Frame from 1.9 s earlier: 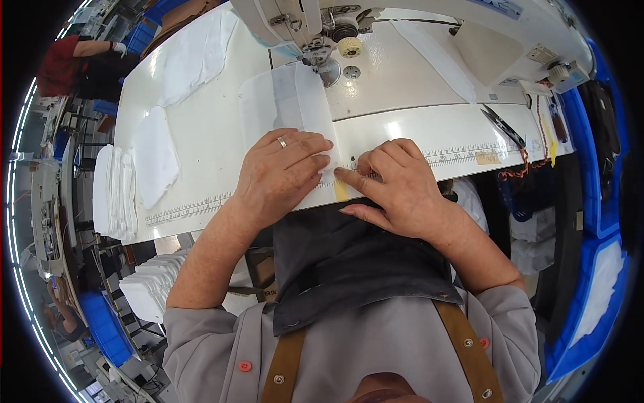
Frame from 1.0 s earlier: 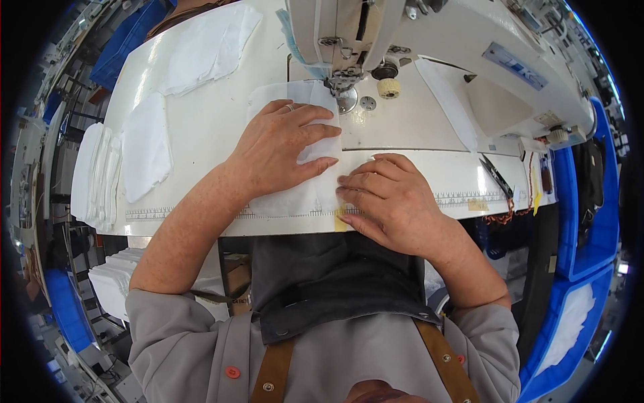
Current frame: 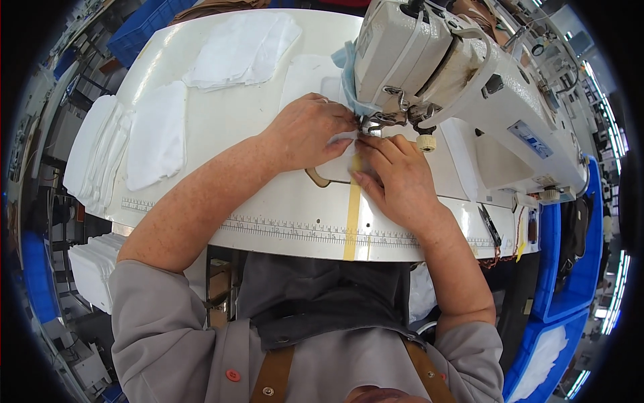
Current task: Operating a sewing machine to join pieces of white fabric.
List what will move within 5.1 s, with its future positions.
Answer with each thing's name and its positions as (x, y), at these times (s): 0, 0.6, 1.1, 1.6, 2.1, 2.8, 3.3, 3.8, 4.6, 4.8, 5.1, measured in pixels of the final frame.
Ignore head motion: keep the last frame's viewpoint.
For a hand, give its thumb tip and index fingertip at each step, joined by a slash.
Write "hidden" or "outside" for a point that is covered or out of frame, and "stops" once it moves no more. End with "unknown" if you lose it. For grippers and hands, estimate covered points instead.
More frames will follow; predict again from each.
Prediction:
white fabric panel with attached strip: (320, 93) (314, 83) (243, 41) (249, 50) stops
white fabric panel: (157, 134) (157, 134) (157, 134) (157, 134) (150, 137) (150, 133) (144, 135) (105, 68) (305, 211) (316, 211) (320, 215)
narrow white fabric strip: hidden hidden hidden hidden hidden hidden hidden hidden hidden (470, 154) (458, 140)
left hand: (343, 144)/(350, 129) (319, 78)/(302, 58) (244, 15)/(234, 2) (277, 41)/(270, 21) (175, 148)/(168, 143) (168, 145)/(167, 142) (146, 133)/(145, 126) (78, 70)/(84, 67) (313, 227)/(312, 196) (335, 226)/(347, 169) unknown
right hand: (358, 176)/(363, 154) (362, 172)/(363, 145) (364, 174)/(363, 144) (366, 172)/(363, 144) (373, 168)/(366, 145) (189, 192)/(176, 150) (183, 193)/(178, 154) (181, 192)/(179, 155) (386, 222)/(390, 197) (431, 203)/(438, 187) (453, 165)/(459, 159)

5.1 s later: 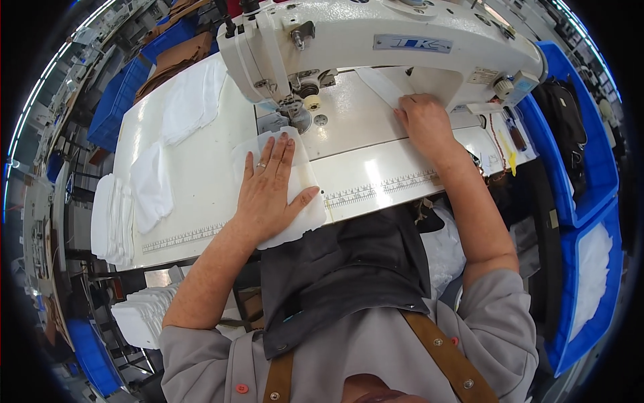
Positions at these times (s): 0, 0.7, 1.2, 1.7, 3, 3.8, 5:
white fabric panel: (270, 196) (272, 197) (272, 197) (273, 188) (272, 181) (264, 176) (268, 172)
narrow white fabric strip: (387, 89) (321, 150) (299, 190) (296, 171) (299, 166) (292, 155) (291, 156)
right hand: (399, 113)/(403, 105) (369, 174)/(362, 163) (320, 187)/(288, 174) (321, 187)/(301, 167) (318, 176)/(303, 157) (319, 173)/(297, 155) (316, 174)/(299, 153)

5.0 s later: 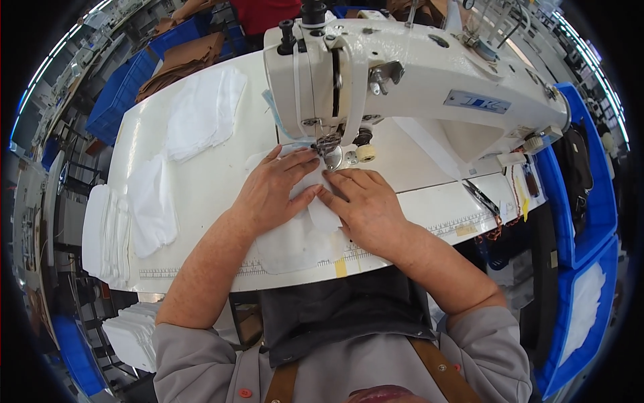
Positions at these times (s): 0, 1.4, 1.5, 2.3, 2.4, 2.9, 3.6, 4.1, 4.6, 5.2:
white fabric panel: (295, 214) (290, 198) (291, 198) (291, 203) (289, 199) (294, 207) (288, 200) (284, 161) (280, 157) (273, 136)
narrow white fabric strip: (320, 196) (317, 191) (318, 192) (322, 193) (321, 190) (323, 200) (321, 198) (311, 160) (308, 156) (299, 133)
left hand: (311, 189)/(315, 165) (318, 241)/(328, 235) (320, 243)/(326, 238) (327, 264)/(334, 243) (326, 249)/(330, 232) (328, 206)/(329, 185) (326, 207)/(329, 182) (322, 207)/(322, 190) (318, 205)/(319, 193) (316, 175)/(317, 158)
right hand: (340, 214)/(325, 190) (349, 277)/(343, 246) (350, 278)/(344, 248) (353, 261)/(349, 239) (355, 258)/(350, 238) (354, 259)/(348, 238) (351, 253)/(342, 232) (343, 216)/(333, 192) (343, 208)/(333, 182) (343, 201)/(335, 165)

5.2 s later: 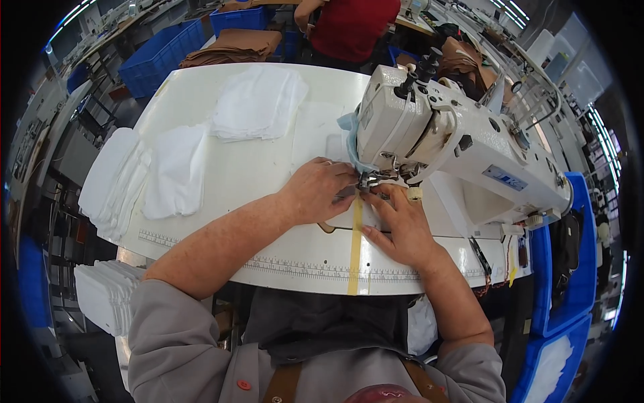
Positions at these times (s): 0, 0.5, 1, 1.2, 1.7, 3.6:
white fabric panel: (324, 151) (321, 150) (294, 224) (290, 230) (295, 235) (259, 101)
narrow white fabric strip: (345, 156) (343, 151) (324, 237) (322, 243) (325, 237) hidden
left hand: (347, 198)/(352, 183) (356, 211)/(349, 164) (334, 300)/(325, 242) (309, 231)/(294, 186) (294, 181)/(280, 179) unknown
right hand: (366, 229)/(369, 195) (366, 227)/(369, 196) (365, 215)/(369, 188) (364, 216)/(367, 190) (368, 225)/(372, 197) (355, 227)/(361, 200)

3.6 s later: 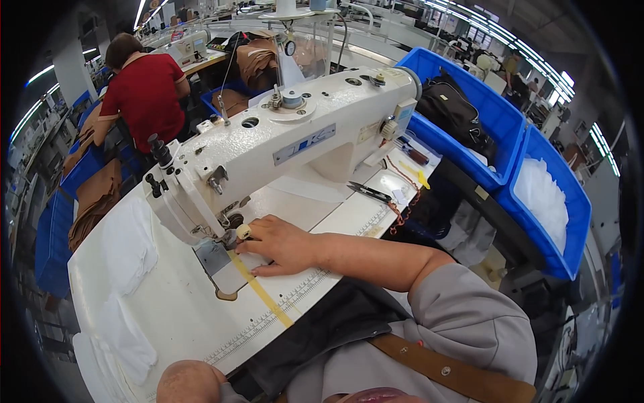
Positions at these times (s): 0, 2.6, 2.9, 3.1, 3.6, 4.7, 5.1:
narrow white fabric strip: hidden hidden hidden (310, 187) (310, 187) (295, 186) (308, 201)
right hand: (256, 274)/(242, 253) (263, 271)/(246, 250) (262, 269)/(247, 248) (263, 270)/(248, 250) (260, 240)/(264, 235) (306, 196)/(312, 189) (302, 207)/(302, 184)

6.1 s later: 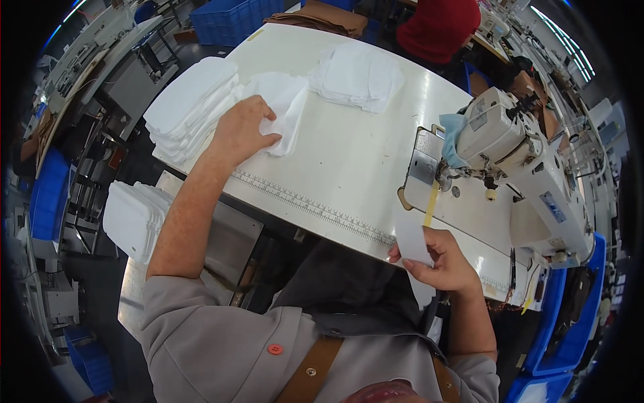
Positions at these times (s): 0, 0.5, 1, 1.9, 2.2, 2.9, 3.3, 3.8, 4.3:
white fabric panel: (277, 113) (273, 114) (254, 18) (403, 234) (388, 235) (382, 230) (382, 230) (385, 232) (392, 211)
narrow white fabric strip: (414, 254) (283, 166) (286, 171) (431, 259) (414, 243) (410, 235) (409, 235) (411, 237) (420, 212)
left hand: (270, 131)/(266, 123) (260, 121)/(261, 119) outside (415, 261)/(422, 205) (414, 197)/(408, 190) (405, 194)/(403, 188) (405, 195)/(403, 188) (403, 210)/(412, 200) (412, 197)/(426, 182)
right hand: (406, 259)/(402, 255) (291, 183)/(292, 179) (274, 176)/(276, 169) (417, 259)/(442, 232) (413, 257)/(418, 228) (412, 258)/(409, 234) (412, 259)/(409, 234) (413, 257)/(409, 235) (420, 235)/(418, 213)

